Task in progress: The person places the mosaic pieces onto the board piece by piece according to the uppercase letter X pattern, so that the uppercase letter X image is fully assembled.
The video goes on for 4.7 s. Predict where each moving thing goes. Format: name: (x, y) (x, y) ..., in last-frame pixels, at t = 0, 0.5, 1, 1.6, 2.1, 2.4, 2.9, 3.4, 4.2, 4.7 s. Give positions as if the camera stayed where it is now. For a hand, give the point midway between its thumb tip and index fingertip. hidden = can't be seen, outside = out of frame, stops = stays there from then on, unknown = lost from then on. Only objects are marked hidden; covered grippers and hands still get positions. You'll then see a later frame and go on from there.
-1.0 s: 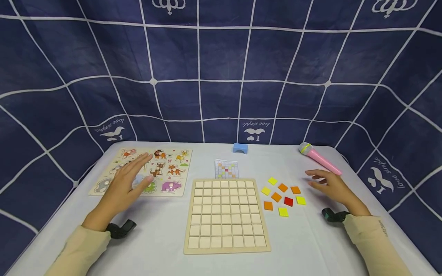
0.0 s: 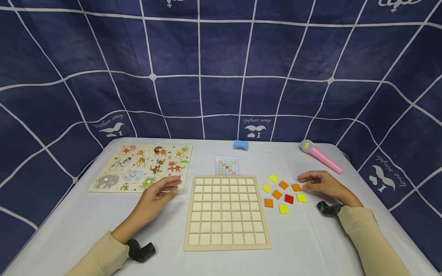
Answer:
orange square mosaic tile: (296, 187) (296, 187) (296, 187) (295, 184) (288, 181) (283, 182) (271, 183) (257, 186) (245, 184) (233, 185)
left hand: (175, 185) (183, 196) (186, 206) (187, 212) stops
right hand: (301, 184) (299, 189) (298, 190) (298, 187) (291, 186) (285, 186) (273, 188) (259, 191) (246, 188) (234, 189)

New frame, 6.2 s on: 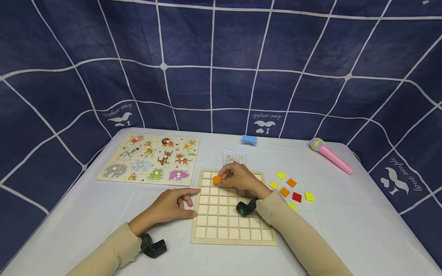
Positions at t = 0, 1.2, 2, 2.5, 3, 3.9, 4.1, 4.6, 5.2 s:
right hand: (216, 183) (216, 186) (234, 184) (256, 179) (270, 178) (275, 184) stops

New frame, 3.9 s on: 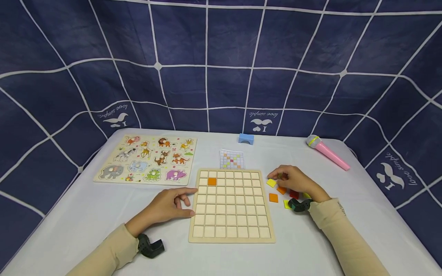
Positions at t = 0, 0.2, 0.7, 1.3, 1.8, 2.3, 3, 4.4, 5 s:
yellow square mosaic tile: (271, 182) (271, 183) (272, 182) (268, 179) (257, 179) (250, 180) (248, 181) stops
right hand: (272, 182) (272, 183) (272, 184) (270, 182) (259, 183) (251, 183) (249, 185) (263, 186) (273, 197)

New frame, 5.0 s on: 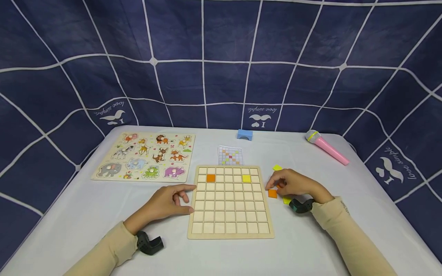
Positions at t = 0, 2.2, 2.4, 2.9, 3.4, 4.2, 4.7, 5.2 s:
orange square mosaic tile: (272, 193) (247, 180) (242, 180) (231, 181) (223, 184) (219, 186) stops
right hand: (272, 194) (248, 184) (243, 183) (231, 185) (223, 187) (220, 189) (226, 188) (244, 178)

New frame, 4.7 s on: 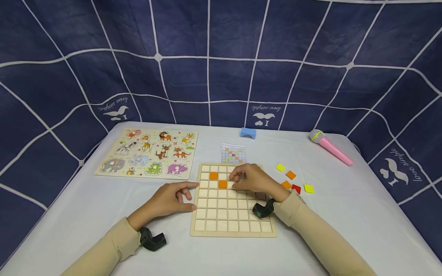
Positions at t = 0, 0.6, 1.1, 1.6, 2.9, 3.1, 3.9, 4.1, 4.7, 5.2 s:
yellow square mosaic tile: (280, 168) (280, 168) (280, 168) (280, 168) (274, 166) (268, 168) (257, 171) (255, 173) (245, 182) (242, 184)
right hand: (229, 186) (247, 177) (268, 165) (279, 165) (275, 170) (270, 170) (258, 175) (255, 176) (244, 184) (241, 188)

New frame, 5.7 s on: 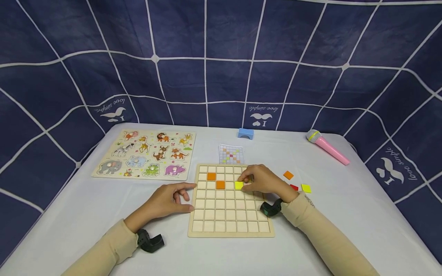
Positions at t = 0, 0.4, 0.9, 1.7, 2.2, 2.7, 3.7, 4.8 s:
red square mosaic tile: (294, 188) (294, 188) (294, 188) (294, 188) (294, 188) (294, 192) (287, 186) (261, 186)
right hand: (239, 189) (248, 185) (266, 181) (294, 184) (296, 191) (294, 195) (287, 191) (261, 192)

